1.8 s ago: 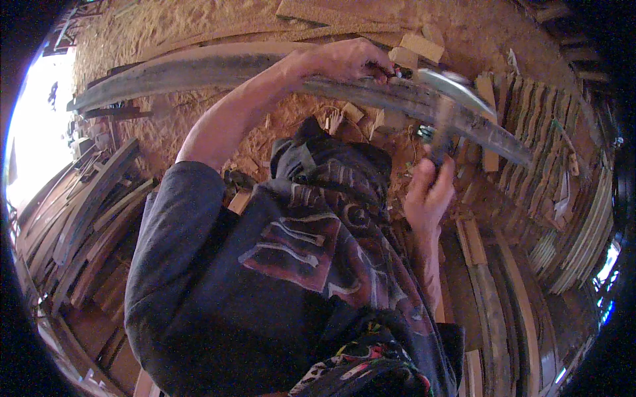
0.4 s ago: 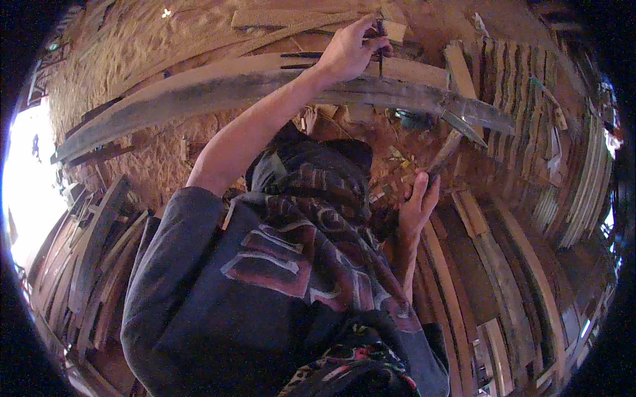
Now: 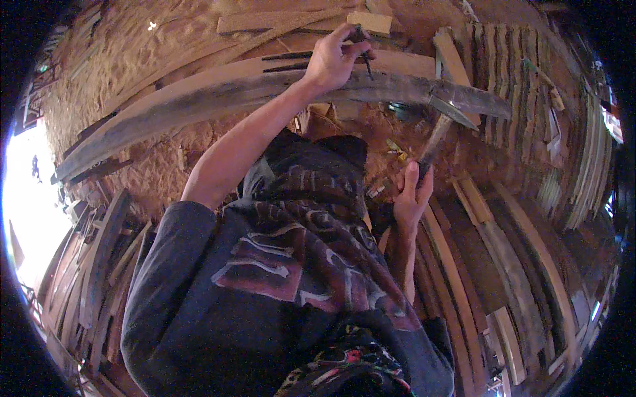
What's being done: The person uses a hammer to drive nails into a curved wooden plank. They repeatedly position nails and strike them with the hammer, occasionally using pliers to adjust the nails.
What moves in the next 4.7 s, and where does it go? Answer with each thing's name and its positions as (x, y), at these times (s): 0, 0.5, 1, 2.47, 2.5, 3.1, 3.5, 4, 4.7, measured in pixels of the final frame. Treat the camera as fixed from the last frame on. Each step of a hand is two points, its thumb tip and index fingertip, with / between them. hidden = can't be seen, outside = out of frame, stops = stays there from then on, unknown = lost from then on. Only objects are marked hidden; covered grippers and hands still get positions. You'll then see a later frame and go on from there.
hammer with wooden handle: (438, 134) (434, 133) (425, 139) (449, 134) (448, 131) (499, 133) (531, 174) (448, 103) (465, 130)
thin steel nail punch: (366, 60) (380, 60) (373, 42) (379, 67) (379, 67) hidden hidden hidden (384, 65)
left hand: (366, 45)/(361, 38) (380, 49)/(376, 43) (367, 44)/(370, 38) (374, 71)/(381, 60) (374, 72)/(382, 60) (380, 84)/(390, 69) (376, 84)/(387, 68) (382, 82)/(391, 69) (384, 55)/(382, 52)
right hand: (412, 164)/(409, 161) (406, 163)/(404, 159) (405, 162)/(405, 160) (436, 168)/(436, 157) (437, 166)/(437, 154) (471, 169)/(473, 156) (467, 164)/(470, 149) (448, 142)/(457, 142) (454, 158)/(453, 156)

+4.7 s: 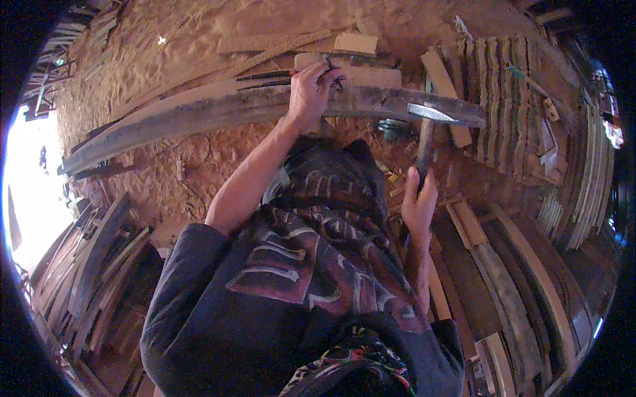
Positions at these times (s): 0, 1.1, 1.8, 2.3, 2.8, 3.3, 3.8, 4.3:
hammer with wooden handle: (425, 141) (405, 114) (412, 112) (448, 152) (448, 141) (358, 67) (360, 73) (355, 74)
thin steel nail punch: (336, 81) (362, 86) (368, 86) hidden hidden hidden hidden hidden
left hand: (335, 71)/(335, 68) (354, 91)/(372, 84) (359, 93)/(373, 85) (400, 85)/(391, 91) (365, 64)/(354, 66) (344, 96)/(338, 88) (338, 98)/(338, 88) (353, 131)/(345, 120)
right hand: (413, 170)/(415, 169) (408, 148)/(415, 145) (412, 148)/(420, 148) (431, 178)/(433, 176) (436, 168)/(428, 168) (382, 76)/(377, 64) (378, 85)/(365, 70) (359, 73)/(358, 60)

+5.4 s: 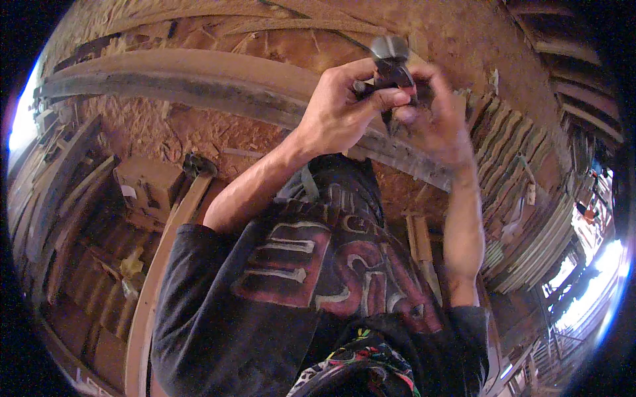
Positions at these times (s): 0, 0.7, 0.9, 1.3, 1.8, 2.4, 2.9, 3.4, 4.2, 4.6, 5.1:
black and orange pincer pliers: (395, 84) (380, 161) (384, 167) (394, 154) (394, 151) (396, 167) (395, 163) (393, 164) (386, 172) (377, 158) (381, 177)
left hand: (405, 100)/(403, 86) (209, 65)/(190, 67) (213, 64)/(193, 68) (225, 60)/(208, 65) (220, 64)/(205, 68) (214, 73)/(202, 77) (219, 72)/(205, 76) (213, 71)/(200, 72) (199, 74)/(192, 75) stops
right hand: (390, 108)/(401, 74) (392, 193)/(385, 177) (398, 197)/(387, 178) (397, 170)/(393, 161) (381, 155)/(382, 150) (387, 186)/(397, 185) (385, 183)/(390, 179) (397, 195)/(396, 178) (391, 196)/(376, 169) (376, 174)/(368, 160) (383, 204)/(385, 189)

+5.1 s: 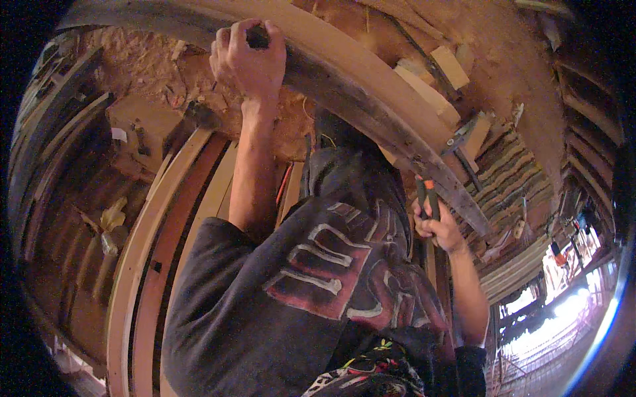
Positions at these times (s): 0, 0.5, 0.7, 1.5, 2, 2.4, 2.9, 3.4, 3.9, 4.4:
black and orange pincer pliers: (428, 198) (469, 201) (466, 215) (452, 221) (462, 220) (463, 221) (461, 218) (429, 218) (441, 201) (368, 90)
left hand: (267, 25)/(255, 23) (363, 112)/(368, 98) (375, 76)/(386, 64) (410, 151)/(410, 128) (408, 154)/(409, 131) (405, 153)/(405, 131) (405, 169)/(425, 149) (425, 178)/(442, 159) (445, 91)/(454, 75) (329, 41)/(325, 31)
right hand: (425, 226)/(430, 212) (461, 226)/(468, 213) (455, 233)/(462, 215) (454, 239)/(450, 220) (472, 227)/(463, 212) (470, 222)/(464, 215) (466, 219)/(463, 212) (422, 236)/(426, 232) (429, 216)/(446, 186) (377, 97)/(374, 82)

